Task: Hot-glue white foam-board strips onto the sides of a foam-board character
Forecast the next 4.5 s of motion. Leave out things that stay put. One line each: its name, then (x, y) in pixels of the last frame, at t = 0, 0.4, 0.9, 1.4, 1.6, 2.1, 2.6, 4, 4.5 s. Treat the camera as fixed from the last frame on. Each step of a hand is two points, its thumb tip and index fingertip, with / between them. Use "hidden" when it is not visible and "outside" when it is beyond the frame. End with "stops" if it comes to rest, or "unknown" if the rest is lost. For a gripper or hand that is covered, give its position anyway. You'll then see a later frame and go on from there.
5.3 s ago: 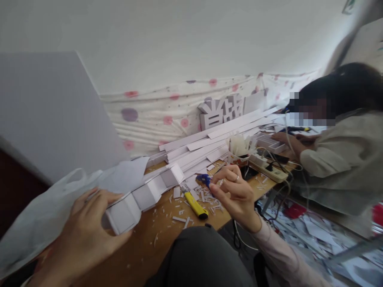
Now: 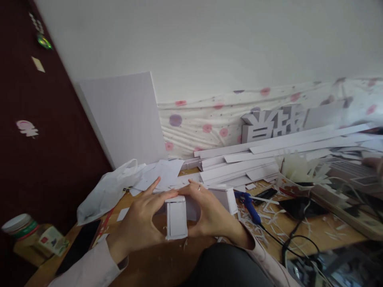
white foam-board character: (190, 207) (192, 209) (196, 208) (198, 208) (198, 207) (199, 205) (196, 205) hidden hidden
blue hot glue gun: (248, 203) (248, 203) (248, 203) (248, 203) (248, 203) (248, 203) (248, 203) (247, 198) (262, 194)
left hand: (183, 230)/(179, 193) (181, 226)/(181, 195) (183, 222)/(187, 193) (184, 224)/(190, 192) (186, 225)/(191, 193) (190, 229)/(190, 189) (187, 228)/(185, 194) unknown
right hand: (180, 233)/(175, 195) (184, 236)/(176, 197) (184, 236)/(179, 197) (187, 233)/(180, 197) (188, 234)/(180, 196) (189, 230)/(182, 193) (186, 232)/(180, 195) (244, 196)/(248, 198) (268, 190)/(260, 192)

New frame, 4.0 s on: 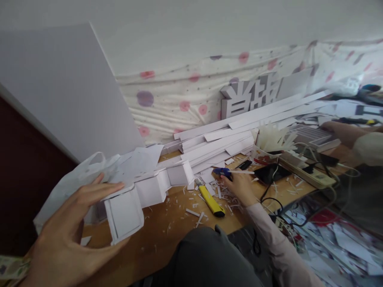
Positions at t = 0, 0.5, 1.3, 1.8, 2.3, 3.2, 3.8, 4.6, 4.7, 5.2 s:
white foam-board character: hidden hidden (159, 190) (154, 187) (150, 184) (157, 186) stops
blue hot glue gun: (225, 173) (238, 168) (242, 170) (242, 171) (250, 178) (255, 178) (257, 179) (320, 187) (365, 192) outside
right hand: (222, 173)/(226, 174) (242, 166)/(236, 168) (241, 166)/(241, 171) (242, 167)/(241, 170) (252, 174)/(248, 184) (262, 178)/(252, 189) (265, 178)/(253, 193) (326, 188)/(306, 196) (373, 197)/(346, 200) outside

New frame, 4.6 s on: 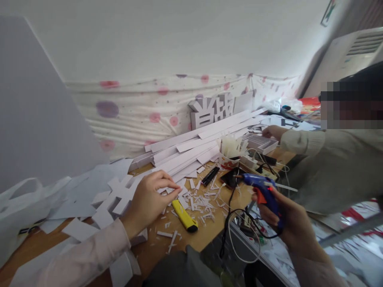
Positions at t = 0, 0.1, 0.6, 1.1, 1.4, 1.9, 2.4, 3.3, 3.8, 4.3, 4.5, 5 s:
white foam-board character: (114, 211) (114, 211) (114, 211) (114, 211) (114, 211) (114, 211) (104, 225) (107, 221) (105, 220) (83, 221) (77, 221) (64, 218)
blue hot glue gun: (262, 187) (286, 186) (310, 188) (268, 185) (241, 185) (214, 187) (201, 192) (194, 196) (188, 200) (183, 203) (179, 204) (175, 198)
left hand: (180, 185)/(181, 187) (194, 186)/(194, 186) (201, 209)/(193, 210) (137, 212)/(148, 208) (120, 221)/(107, 244) (86, 259)/(113, 234) outside/(131, 264) (133, 284)/(141, 272) (127, 280)/(133, 276) (89, 275)/(106, 265) (75, 265)/(94, 253) (68, 241)/(71, 210)
right hand: (267, 186)/(256, 195) (293, 189)/(280, 193) (318, 191)/(301, 192) (273, 187)/(260, 192) (244, 188)/(237, 198) (209, 194)/(208, 198) (196, 198)/(198, 201) (189, 204)/(191, 205) (184, 209)/(186, 209) (178, 213)/(181, 219) (175, 214)/(179, 219) (166, 203)/(168, 216)

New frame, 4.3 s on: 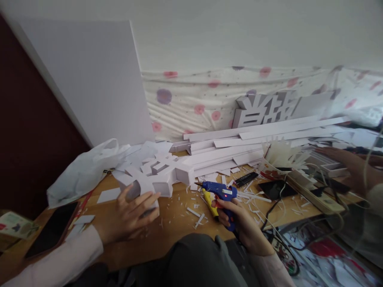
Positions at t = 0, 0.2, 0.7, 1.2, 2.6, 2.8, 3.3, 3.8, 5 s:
white foam-board character: (156, 175) (153, 173) (151, 168) (160, 177) (156, 178) stops
blue hot glue gun: (221, 192) (218, 192) (219, 184) (214, 181) (184, 205) (184, 207) (186, 207) (185, 205) (197, 205)
left hand: (146, 214)/(156, 213) (138, 204)/(150, 201) (138, 186)/(145, 166) (149, 198)/(156, 174) (142, 213)/(160, 196) (141, 213)/(160, 196) (142, 214)/(158, 195) (142, 211)/(158, 193) (145, 212)/(158, 192)
right hand: (216, 198)/(216, 205) (213, 198)/(214, 205) (212, 185)/(208, 197) (207, 182)/(203, 187) (171, 216)/(183, 205) (172, 217)/(185, 205) (172, 215)/(190, 207) (172, 217)/(189, 205) (185, 206)/(201, 208)

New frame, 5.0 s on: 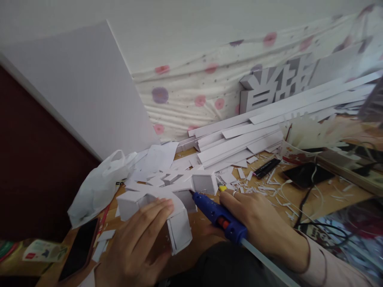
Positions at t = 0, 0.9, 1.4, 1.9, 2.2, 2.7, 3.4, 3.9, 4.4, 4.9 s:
white foam-board character: (168, 196) (170, 194) (169, 194) (167, 194) (169, 196) (168, 194) (164, 197) (158, 200) (155, 201) (163, 207)
blue hot glue gun: (220, 217) (245, 204) (268, 181) (251, 176) (257, 179) (258, 180) (261, 184) stops
left hand: (161, 233)/(172, 208) (151, 227)/(157, 198) unknown
right hand: (205, 220)/(224, 218) (231, 208)/(246, 212) (260, 180)/(263, 190) (243, 176)/(246, 177) (248, 181)/(252, 182) (233, 216)/(236, 195) (176, 212)/(163, 186) (172, 213)/(162, 189) (167, 219)/(158, 187) (171, 225)/(164, 193)

